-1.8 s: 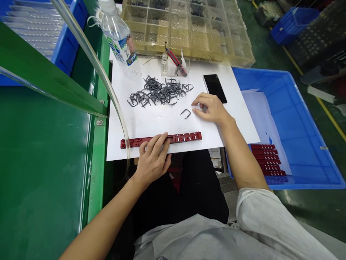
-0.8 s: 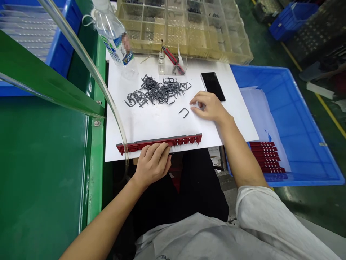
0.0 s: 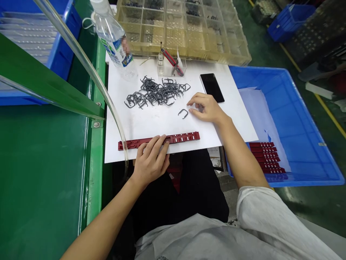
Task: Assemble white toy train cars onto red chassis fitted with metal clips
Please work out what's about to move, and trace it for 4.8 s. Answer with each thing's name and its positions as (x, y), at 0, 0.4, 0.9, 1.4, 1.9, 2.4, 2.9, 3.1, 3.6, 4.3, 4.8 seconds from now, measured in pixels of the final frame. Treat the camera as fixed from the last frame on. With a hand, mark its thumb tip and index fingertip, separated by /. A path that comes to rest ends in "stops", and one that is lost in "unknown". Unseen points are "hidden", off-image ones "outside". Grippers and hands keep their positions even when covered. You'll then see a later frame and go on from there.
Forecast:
red train chassis: (159, 140) (159, 140) (159, 140) (162, 139) (161, 139) (162, 136) (159, 131) (159, 131) (165, 127) (173, 131) (173, 130)
left hand: (167, 153)/(171, 141) (168, 153)/(169, 141) (168, 153)/(170, 139) (167, 153)/(170, 138) (167, 153)/(168, 140) (168, 154)/(171, 138) (167, 153)/(169, 136) (167, 154)/(168, 138) (167, 153)/(168, 140) (170, 153)/(165, 140) (170, 152)/(157, 132)
right hand: (189, 111)/(187, 108) (185, 115)/(182, 109) (185, 115)/(183, 109) (185, 114)/(183, 109) (184, 114)/(182, 109) (184, 112)/(184, 106) (194, 123)/(188, 116) (190, 124)/(185, 115) (192, 118)/(196, 118) (188, 113)/(192, 115) (188, 114)/(191, 114)

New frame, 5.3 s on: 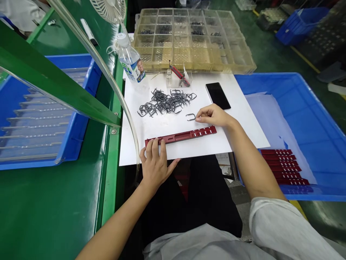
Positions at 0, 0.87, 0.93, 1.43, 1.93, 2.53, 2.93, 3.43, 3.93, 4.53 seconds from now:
dark U-shaped clip: (191, 117) (191, 117) (191, 117) (191, 117) (191, 117) (191, 117) (194, 116) (196, 114) (197, 115) (197, 109)
left hand: (178, 156)/(164, 138) (179, 157)/(165, 137) (179, 157)/(165, 138) (180, 160)/(167, 139) (33, 136)/(48, 140) (163, 192)/(160, 197) (162, 193)/(158, 197) (161, 191)/(158, 198) stops
right hand: (194, 122)/(196, 123) (194, 123)/(196, 123) (194, 123)/(196, 123) (194, 122)/(196, 122) (194, 118)/(197, 121) (199, 109)/(202, 114) (194, 114)/(191, 114) (199, 112)/(195, 111) (202, 114)/(201, 113) (194, 111)/(197, 113)

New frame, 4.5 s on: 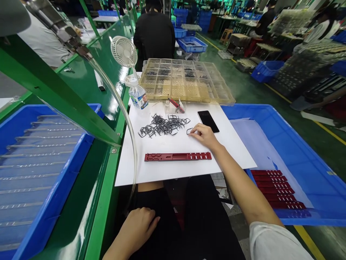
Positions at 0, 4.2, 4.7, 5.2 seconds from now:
white toy train car: hidden outside (157, 232) (156, 230)
dark U-shaped clip: (190, 131) (188, 138) stops
left hand: (155, 214)/(150, 226) outside/(157, 241) outside/(159, 242) (147, 258)/(158, 240)

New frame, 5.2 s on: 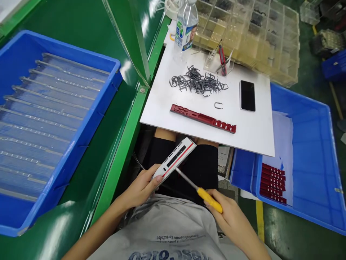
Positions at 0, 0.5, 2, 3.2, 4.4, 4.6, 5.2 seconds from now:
white toy train car: (170, 163) (172, 164) (159, 163) (223, 117) (213, 121) (217, 142) (195, 177)
left hand: (163, 175)/(169, 170) (163, 176)/(169, 172) (148, 171)/(160, 160) (193, 108)/(193, 98) (188, 122)/(189, 109) (184, 142)/(192, 129) (167, 177)/(179, 163)

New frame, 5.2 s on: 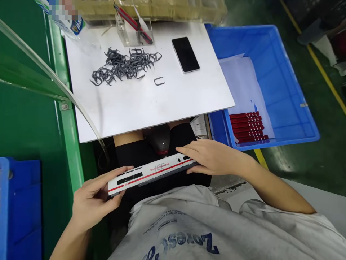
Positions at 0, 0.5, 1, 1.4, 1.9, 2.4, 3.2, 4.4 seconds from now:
white toy train car: (154, 171) (146, 169) (138, 174) (82, 177) (107, 183) (103, 187) (115, 182) (124, 188)
dark U-shaped clip: (159, 81) (159, 81) (159, 81) (159, 81) (159, 81) (159, 81) (161, 89) hidden
left hand: (126, 186)/(127, 168) (111, 186)/(106, 165) (104, 191)/(95, 170) (106, 182)/(112, 174) (81, 183)/(104, 169) (97, 191)/(122, 176) (121, 186)/(132, 179) (144, 194)/(144, 190)
right hand: (184, 174)/(175, 150) (176, 173)/(174, 151) (169, 178)/(167, 154) (129, 202)/(131, 189) (132, 193)/(131, 200) (153, 96)/(151, 90) (159, 90)/(156, 91) (132, 188)/(91, 186)

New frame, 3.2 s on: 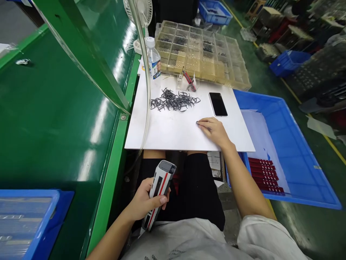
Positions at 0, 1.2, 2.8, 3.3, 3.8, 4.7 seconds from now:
white toy train car: (158, 194) (173, 201) (175, 225) (131, 188) (147, 190) (161, 181)
left hand: (168, 198)/(168, 195) (183, 214)/(178, 211) (177, 241)/(184, 192) (134, 221)/(147, 186) (145, 207)/(154, 186) (166, 191)/(164, 184)
right hand: (199, 125)/(195, 125) (188, 203)/(174, 190) (214, 191)/(209, 177) (181, 163)/(179, 153) (183, 112)/(180, 109) (185, 110)/(183, 102)

